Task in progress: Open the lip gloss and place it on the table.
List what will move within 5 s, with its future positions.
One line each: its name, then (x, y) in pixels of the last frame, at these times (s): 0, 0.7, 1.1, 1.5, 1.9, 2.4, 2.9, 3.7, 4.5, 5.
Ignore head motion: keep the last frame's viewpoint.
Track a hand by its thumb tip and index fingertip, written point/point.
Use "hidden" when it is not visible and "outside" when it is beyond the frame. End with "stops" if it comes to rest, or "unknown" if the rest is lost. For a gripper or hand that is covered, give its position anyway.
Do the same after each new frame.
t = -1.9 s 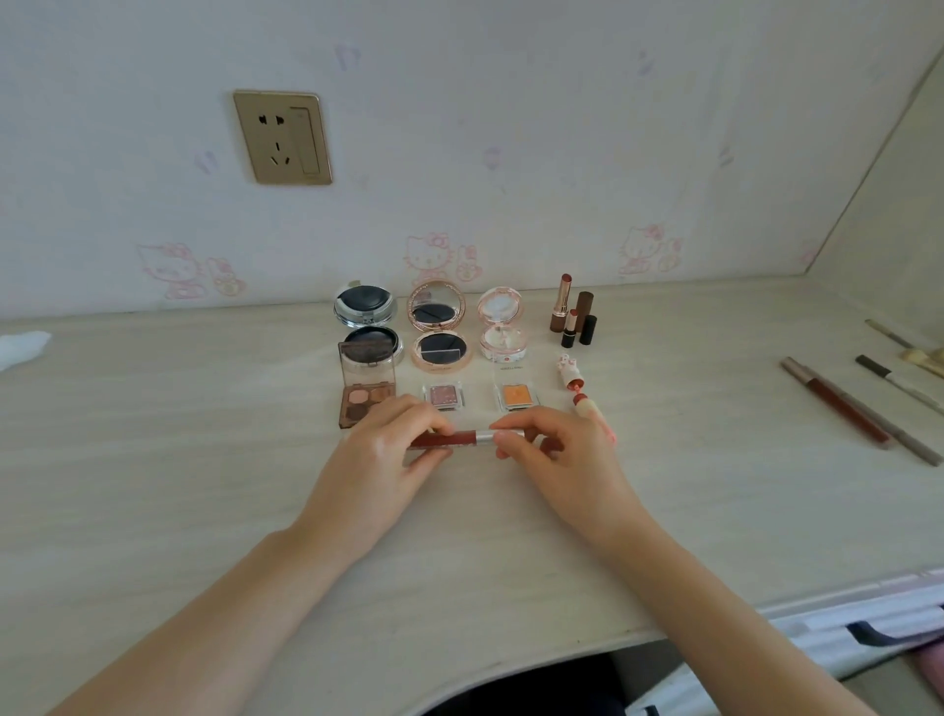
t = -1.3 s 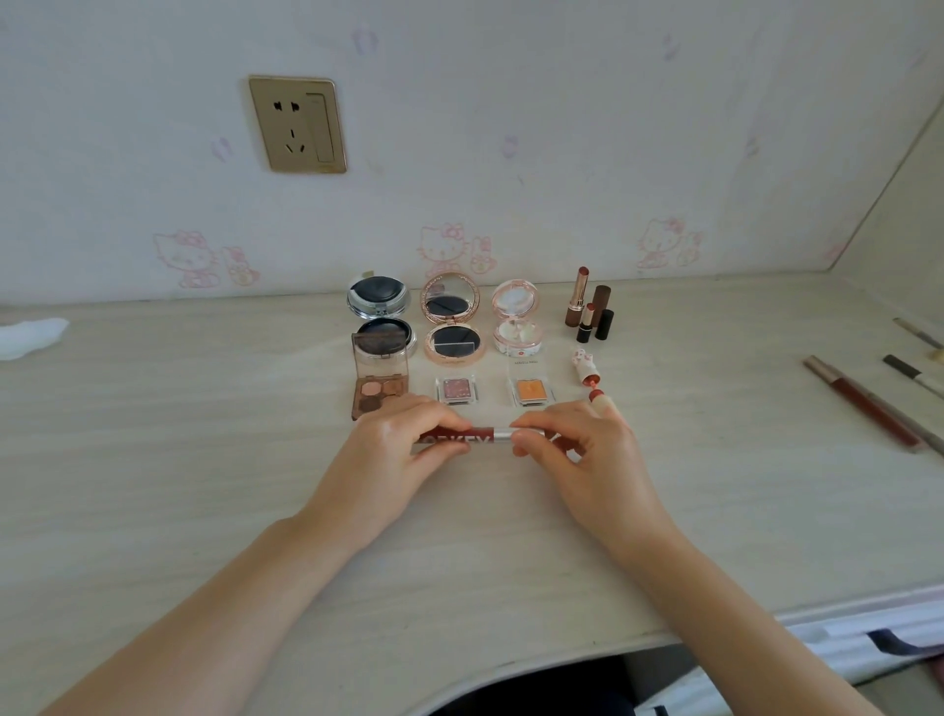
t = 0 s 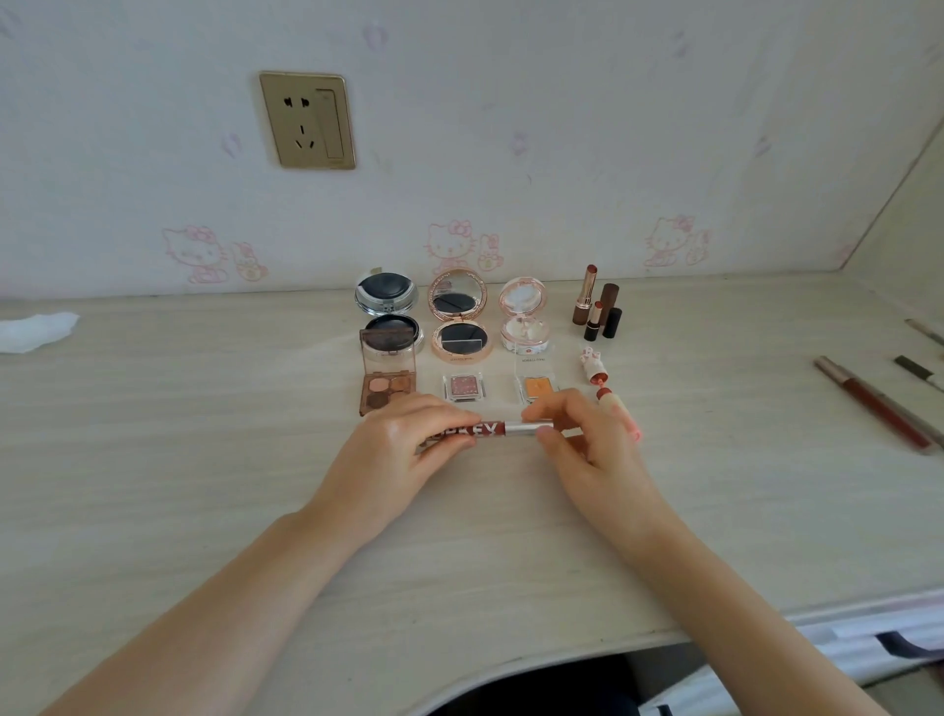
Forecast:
red lip gloss with silver cap: (484, 430) (487, 429) (487, 426) (483, 419) (499, 417) (611, 415) (705, 418) (667, 410) (637, 405) (636, 405)
left hand: (471, 439)/(479, 416) (470, 439)/(476, 419) (468, 434)/(474, 414) (465, 430)/(471, 407) (466, 432)/(489, 409) (603, 463)/(607, 452) (716, 507)/(725, 461) (709, 484)/(694, 458) (691, 475)/(676, 448) (689, 470)/(677, 443)
right hand: (543, 427)/(525, 423) (535, 415)/(525, 429) (541, 408)/(533, 396) (567, 402)/(551, 392) (596, 383)/(587, 372) (678, 335)/(666, 338) (702, 308)/(700, 316) (640, 338)/(643, 350) (606, 336)/(607, 348) (607, 340)/(606, 349)

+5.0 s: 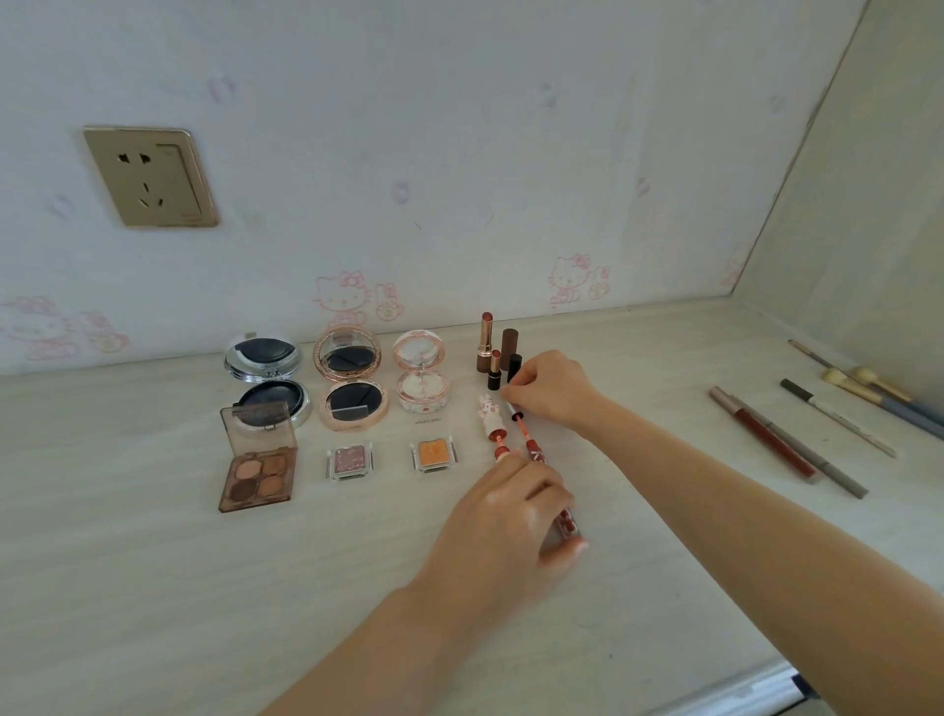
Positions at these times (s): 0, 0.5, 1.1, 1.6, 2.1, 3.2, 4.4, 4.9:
brown lip gloss with rose-gold cap: (765, 434) (765, 434) (765, 434) (765, 434) (766, 435) (654, 429) (397, 407) (348, 504)
left hand: (584, 537)/(573, 506) (585, 543)/(574, 505) (623, 491)/(626, 474) (706, 434)/(722, 410) (728, 409)/(728, 381) (617, 398)/(624, 388) (405, 410)/(408, 364) (333, 515)/(368, 468)
right hand: (510, 389)/(510, 397) (544, 387)/(534, 386) (689, 454)/(672, 441) (812, 460)/(789, 449) (794, 456)/(786, 445) (701, 461)/(704, 451) (432, 465)/(434, 463) (392, 487)/(391, 493)

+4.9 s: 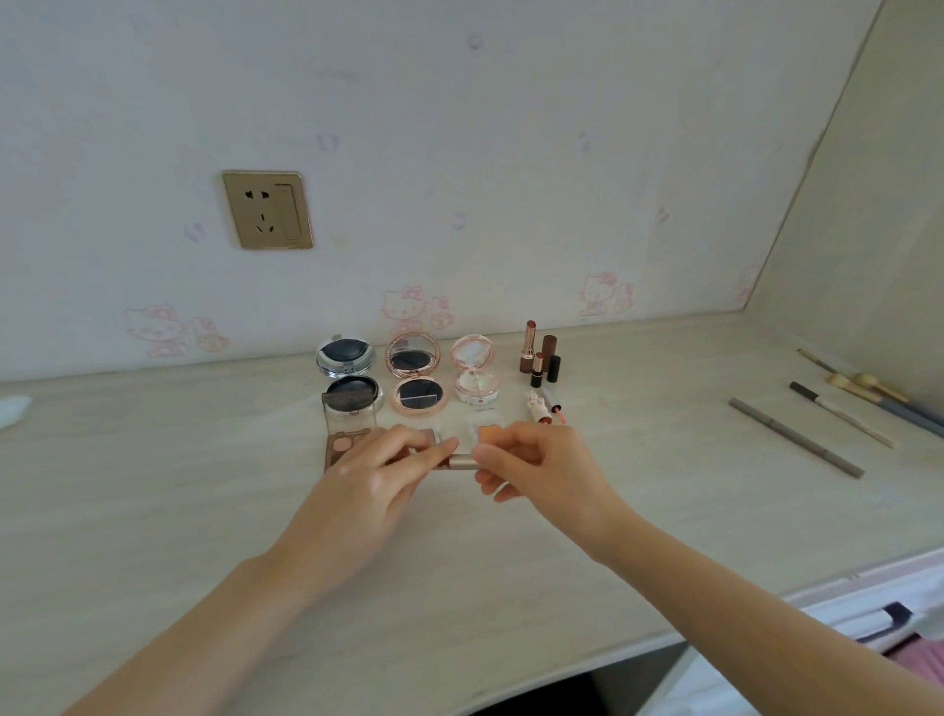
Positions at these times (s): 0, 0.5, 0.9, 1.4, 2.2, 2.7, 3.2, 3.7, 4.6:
brown lip gloss with rose-gold cap: (440, 462) (427, 479) (425, 481) (423, 481) (431, 483) (434, 482) (429, 475) (438, 470) (637, 460)
left hand: (427, 471)/(454, 435) (402, 493)/(407, 481) (400, 490)/(404, 477) (398, 491)/(408, 477) (402, 488)/(415, 476) (396, 490)/(409, 475) (393, 488)/(406, 471) (421, 496)/(420, 461) (666, 546)/(656, 468)
right hand: (475, 448)/(473, 454) (477, 452)/(467, 469) (470, 467)/(459, 471) (475, 456)/(466, 486) (470, 487)/(463, 472) (475, 488)/(466, 471) (489, 461)/(482, 445) (527, 425)/(527, 407) (630, 361)/(621, 357)

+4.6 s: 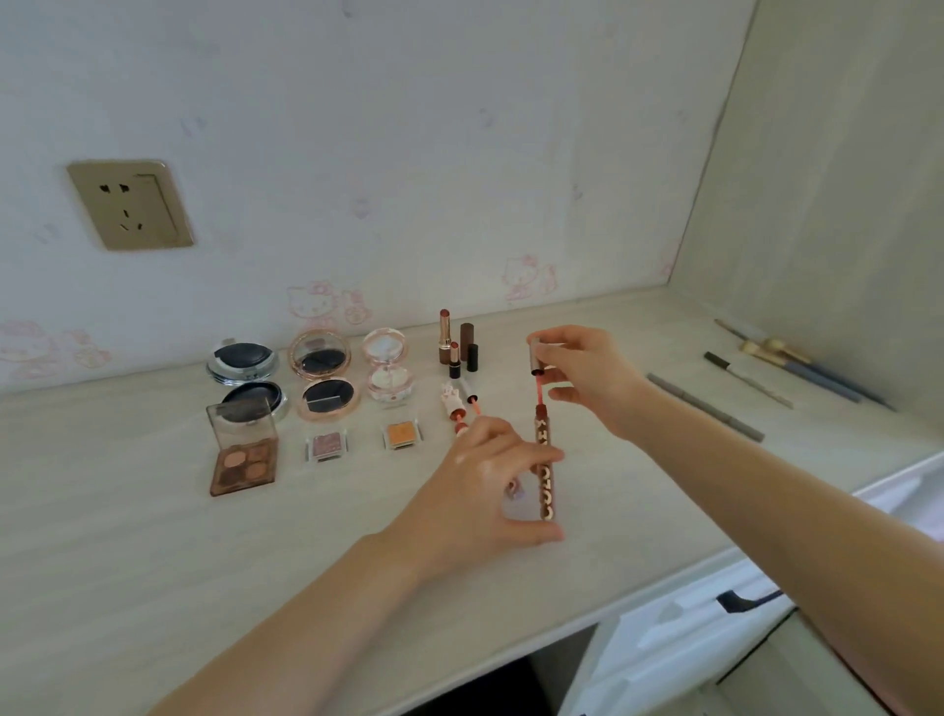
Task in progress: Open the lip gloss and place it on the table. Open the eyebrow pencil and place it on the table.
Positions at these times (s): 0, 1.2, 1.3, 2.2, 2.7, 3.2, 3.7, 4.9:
brown lip gloss with rose-gold cap: (544, 446) (517, 430) (518, 431) (519, 438) (522, 451) (498, 447) stops
left hand: (565, 534)/(558, 453) (551, 485)/(531, 448) (552, 483)/(532, 447) (557, 486)/(529, 452) (551, 475)/(532, 444) (578, 445)/(575, 427) (668, 402)/(668, 396) (649, 381)/(650, 381)
right hand: (534, 345)/(525, 342) (494, 366)/(488, 367) (491, 364)/(489, 365) (480, 373)/(481, 371) (521, 373)/(511, 369) (634, 420)/(621, 410) (745, 412)/(728, 406) (737, 404)/(733, 402)

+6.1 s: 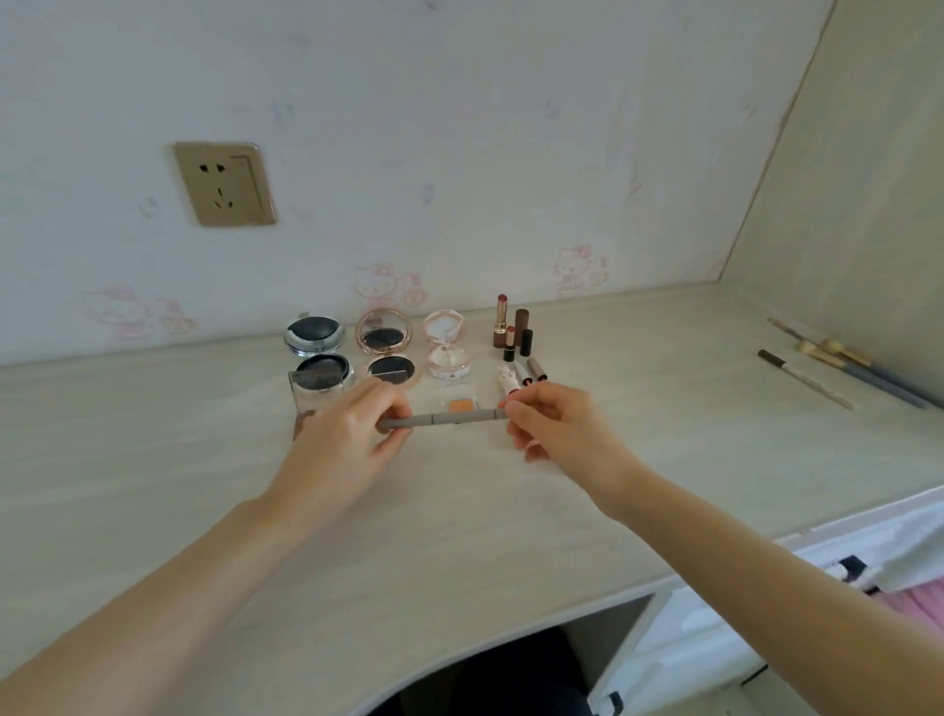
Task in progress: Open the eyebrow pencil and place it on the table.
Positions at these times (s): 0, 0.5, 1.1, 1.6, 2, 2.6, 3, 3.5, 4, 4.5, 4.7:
gray eyebrow pencil: (445, 418) (411, 449) (399, 462) (392, 470) (383, 473) (365, 444) (413, 420) (517, 416) (609, 405) (594, 414) (591, 426)
small gray pencil cap: hidden hidden hidden hidden (442, 457) (478, 422) (484, 412) (593, 376) (645, 379) (620, 387) (621, 389)
left hand: (407, 426)/(403, 422) (408, 460)/(408, 450) (417, 465)/(410, 461) (423, 464)/(416, 467) (429, 470)/(408, 474) (359, 454)/(385, 409) (415, 435)/(406, 435) (527, 410)/(545, 394) (637, 401)/(620, 376) (618, 405)/(597, 397) (619, 420)/(607, 400)
right hand: (509, 407)/(501, 411) (468, 435)/(459, 426) (448, 455)/(441, 445) (448, 450)/(442, 477) (444, 460)/(435, 450) (484, 435)/(478, 424) (493, 423)/(480, 411) (597, 383)/(587, 380) (645, 385)/(644, 383) (620, 394)/(623, 391) (622, 392)/(611, 376)

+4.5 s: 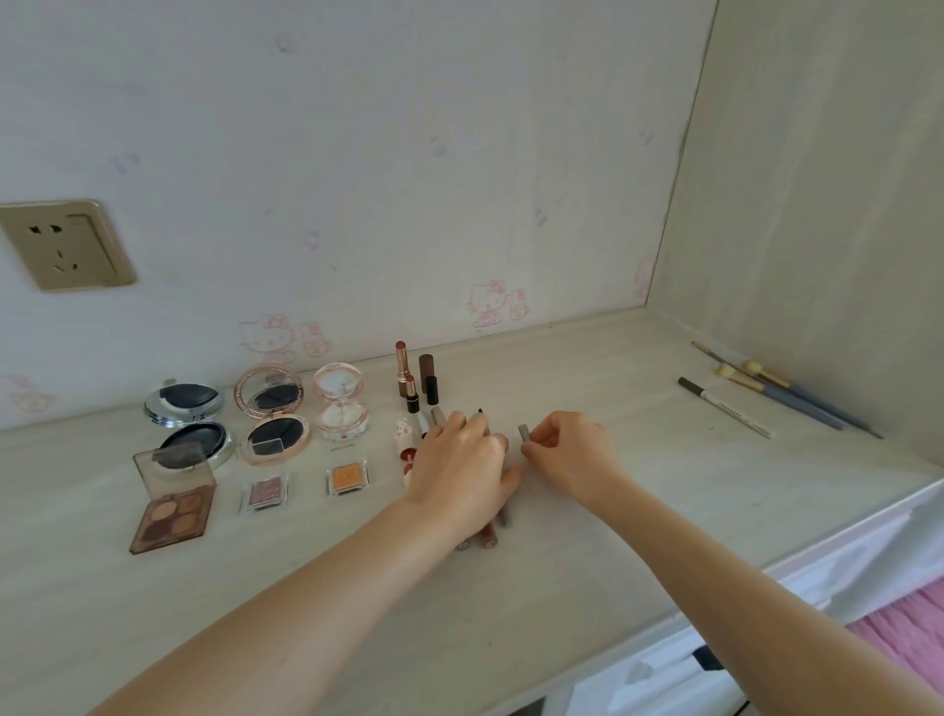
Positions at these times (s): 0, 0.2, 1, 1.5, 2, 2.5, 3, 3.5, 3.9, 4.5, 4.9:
gray eyebrow pencil: (496, 469) (487, 486) (473, 467) (470, 470) (471, 455) stops
small gray pencil cap: (525, 435) (526, 437) (483, 440) (486, 448) stops
white makeup pencil with dark cap: (724, 407) (724, 407) (724, 407) (724, 407) (724, 407) (724, 407) (722, 409) (700, 407) (640, 418) (461, 444) (347, 460)
left hand: (518, 458)/(501, 448) (514, 478)/(507, 453) (501, 483)/(491, 469) (492, 467)/(491, 459) (569, 424)/(573, 424) (672, 396)/(677, 380) (667, 384)/(692, 386) (654, 386)/(665, 392) (594, 406)/(602, 401) (429, 432)/(429, 409) (342, 448)/(354, 442)
right hand: (527, 442)/(531, 438) (527, 441)/(517, 423) (482, 443)/(476, 428) (507, 434)/(498, 420) (654, 424)/(642, 417) (754, 408)/(749, 392) (755, 412)/(743, 412) (739, 415)/(730, 415) (676, 435)/(672, 432) (511, 496)/(496, 485) (343, 540)/(358, 525)

